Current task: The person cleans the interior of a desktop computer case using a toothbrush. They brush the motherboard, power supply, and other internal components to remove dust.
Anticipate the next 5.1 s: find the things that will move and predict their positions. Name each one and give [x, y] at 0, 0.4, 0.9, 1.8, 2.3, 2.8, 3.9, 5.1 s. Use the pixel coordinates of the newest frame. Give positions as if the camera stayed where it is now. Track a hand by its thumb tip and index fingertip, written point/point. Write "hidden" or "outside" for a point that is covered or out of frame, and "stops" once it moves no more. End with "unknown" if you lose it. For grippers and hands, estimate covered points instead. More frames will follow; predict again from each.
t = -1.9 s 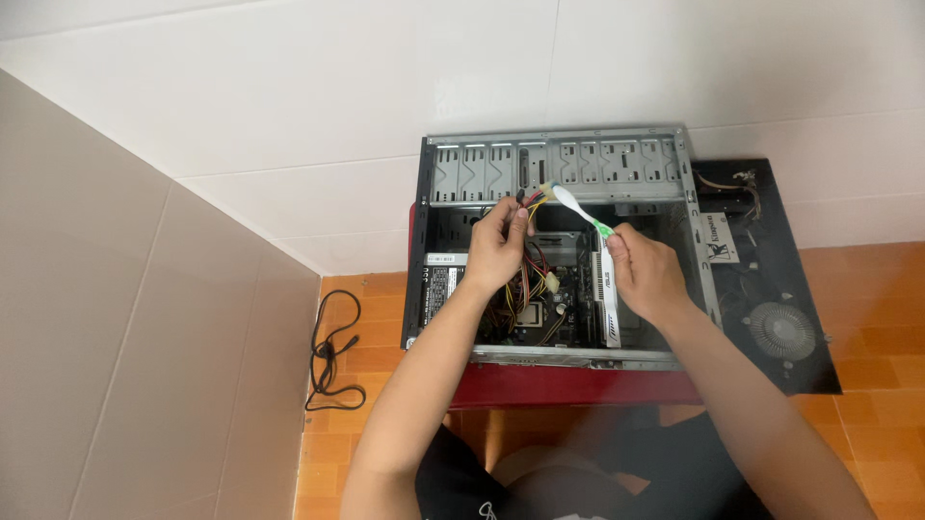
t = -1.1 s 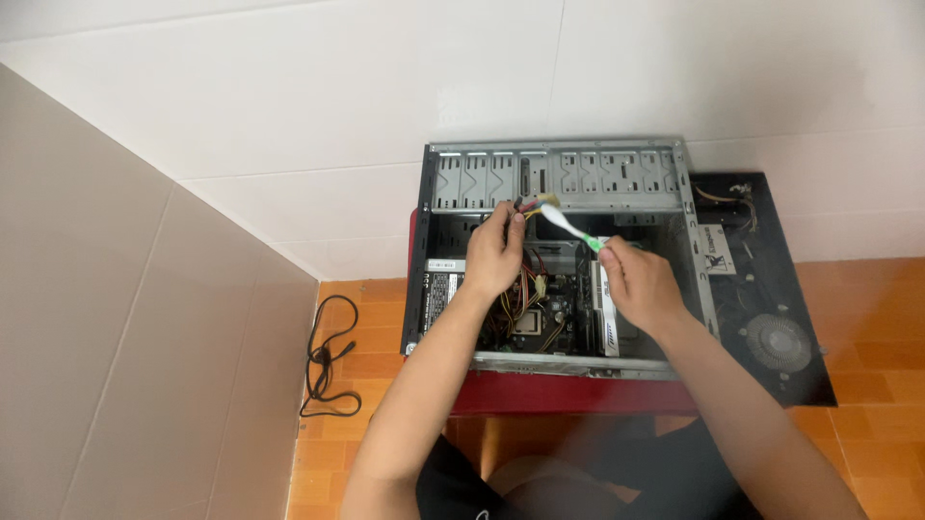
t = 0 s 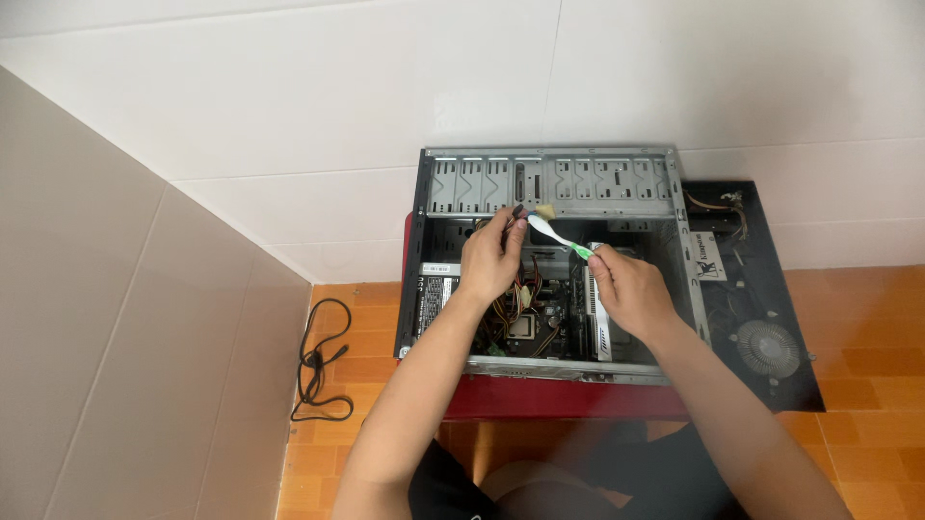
green and white toothbrush: [567, 243] [570, 236] [567, 237] [587, 223] [573, 239] [589, 235] [556, 283] [641, 246]
multicolored power cables with connectors: [522, 220] [518, 224] [522, 232] [524, 228] [526, 243] [557, 265] [529, 260] [572, 261]
left hand: [521, 219]/[525, 217] [527, 223]/[524, 227] [530, 233]/[528, 223] [529, 231]/[529, 221] [537, 236]/[537, 229] [559, 263]/[566, 253] [539, 228]/[540, 225] [566, 266]/[570, 272]
right hand: [593, 260]/[594, 274] [599, 256]/[600, 273] [596, 258]/[597, 274] [611, 246]/[607, 270] [598, 256]/[598, 275] [588, 261]/[595, 253] [566, 301]/[577, 292] [628, 239]/[630, 247]

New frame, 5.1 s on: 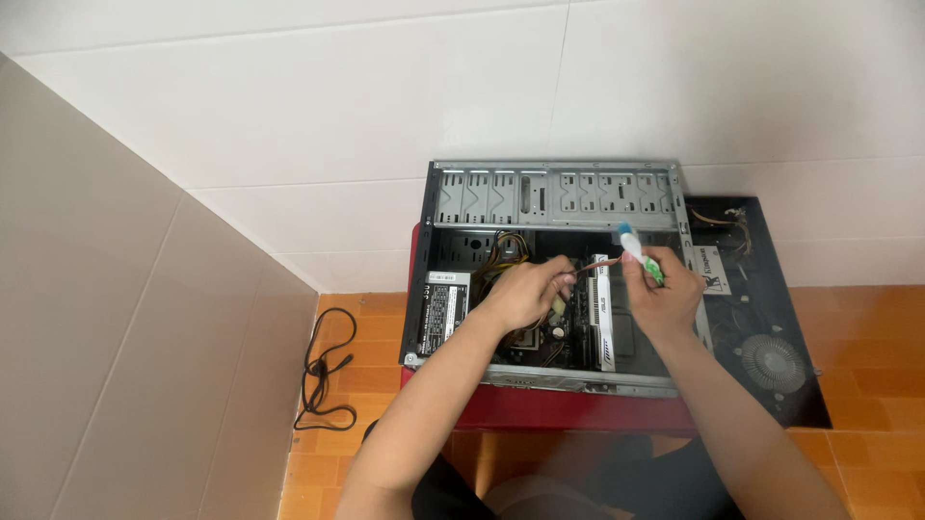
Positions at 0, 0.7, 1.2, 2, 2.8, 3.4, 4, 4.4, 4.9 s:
green and white toothbrush: [643, 259] [578, 258] [599, 242] [601, 245] [580, 261] [599, 241] [576, 259] [603, 238] [588, 251]
multicolored power cables with connectors: [575, 273] [545, 247] [545, 247] [549, 251] [534, 235] [549, 245] stops
left hand: [569, 278]/[573, 283] [534, 244]/[551, 264] [535, 246]/[550, 266] [540, 248]/[548, 267] [528, 237]/[539, 247] [541, 248]/[553, 264] [538, 247]/[549, 259] stops
right hand: [630, 252]/[632, 260] [592, 272]/[610, 295] [616, 257]/[619, 289] [614, 260]/[621, 289] [595, 275]/[616, 299] [609, 256]/[617, 288] [590, 272]/[610, 294] [618, 253]/[628, 286] [603, 265]/[616, 291]

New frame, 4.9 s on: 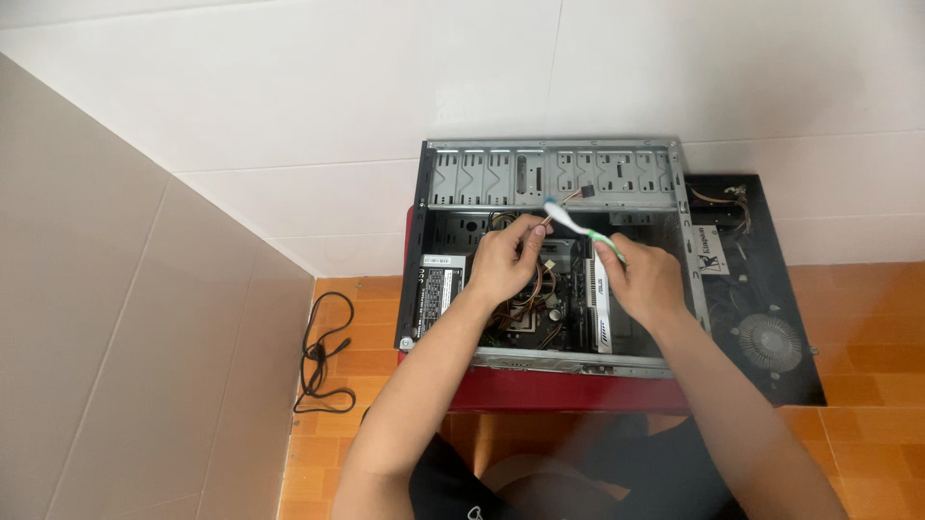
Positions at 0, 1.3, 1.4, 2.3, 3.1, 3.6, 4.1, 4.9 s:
green and white toothbrush: [585, 231] [617, 209] [621, 209] [607, 234] [643, 214] [573, 245] [608, 218] [836, 210]
multicolored power cables with connectors: [541, 227] [540, 222] [546, 229] [572, 248] [562, 242] [543, 229] [536, 226] [543, 253]
left hand: [538, 232]/[549, 236] [532, 226]/[546, 235] [540, 234]/[551, 238] [571, 254]/[578, 248] [551, 243]/[557, 257] [533, 231]/[542, 246] [529, 224]/[540, 234] [538, 251]/[533, 259]
right hand: [601, 246]/[614, 272] [625, 228]/[627, 267] [633, 228]/[636, 266] [599, 250]/[601, 252] [625, 233]/[630, 226] [591, 258]/[603, 279] [619, 235]/[624, 264] [832, 250]/[796, 251]

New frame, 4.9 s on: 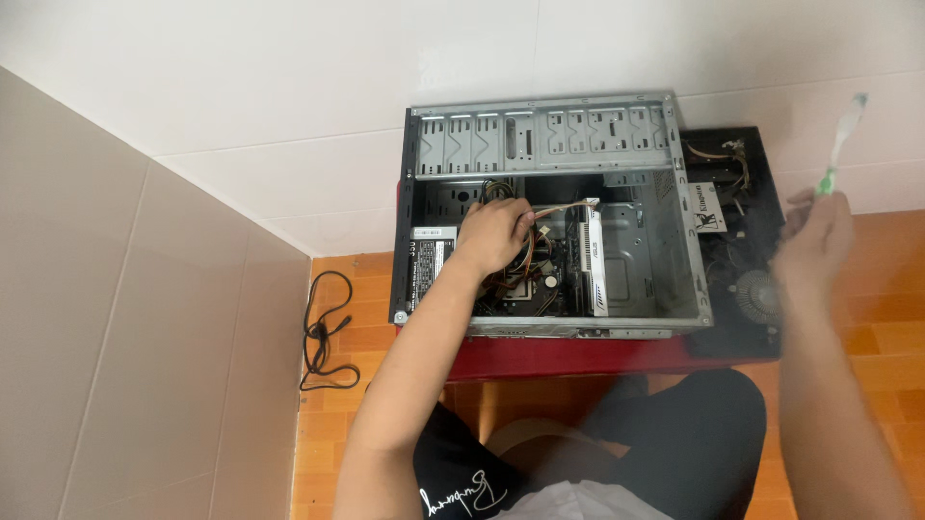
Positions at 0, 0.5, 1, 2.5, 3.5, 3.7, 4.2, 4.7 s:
green and white toothbrush: [835, 156] [742, 274] [736, 275] [697, 222] [715, 184] [773, 184] [741, 213] [608, 188]
multicolored power cables with connectors: [535, 218] [531, 241] [532, 242] [531, 241] [531, 237] [529, 230] [526, 225] [534, 222]
left hand: [529, 216]/[525, 225] [525, 232]/[520, 230] [526, 234]/[521, 232] [527, 234]/[525, 230] [527, 233]/[523, 226] [526, 230]/[522, 220] [514, 241]/[517, 215] [524, 226]/[544, 214]
right hand: [831, 198]/[793, 202] [751, 299]/[756, 293] [725, 301]/[740, 296] [692, 230]/[706, 233] [727, 211]/[727, 224] [789, 217]/[772, 244] [734, 240]/[731, 250] [615, 216]/[614, 246]

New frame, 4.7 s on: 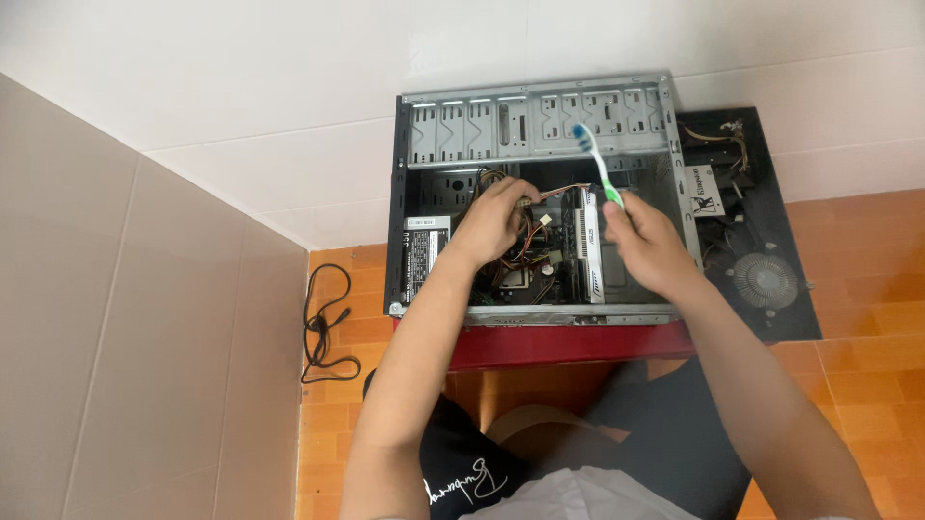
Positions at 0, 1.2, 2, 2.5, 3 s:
green and white toothbrush: [603, 172] [608, 156] [562, 173] [559, 181] [557, 181]
multicolored power cables with connectors: [529, 209] [522, 191] [512, 182] stops
left hand: [518, 213]/[538, 200] [523, 184]/[527, 183] [526, 176]/[524, 162] [525, 176]/[519, 170] [520, 179]/[517, 174]
right hand: [610, 201]/[610, 232] [591, 186]/[594, 211] [582, 204]/[571, 215] [575, 207]/[571, 215] [572, 208]/[570, 214]

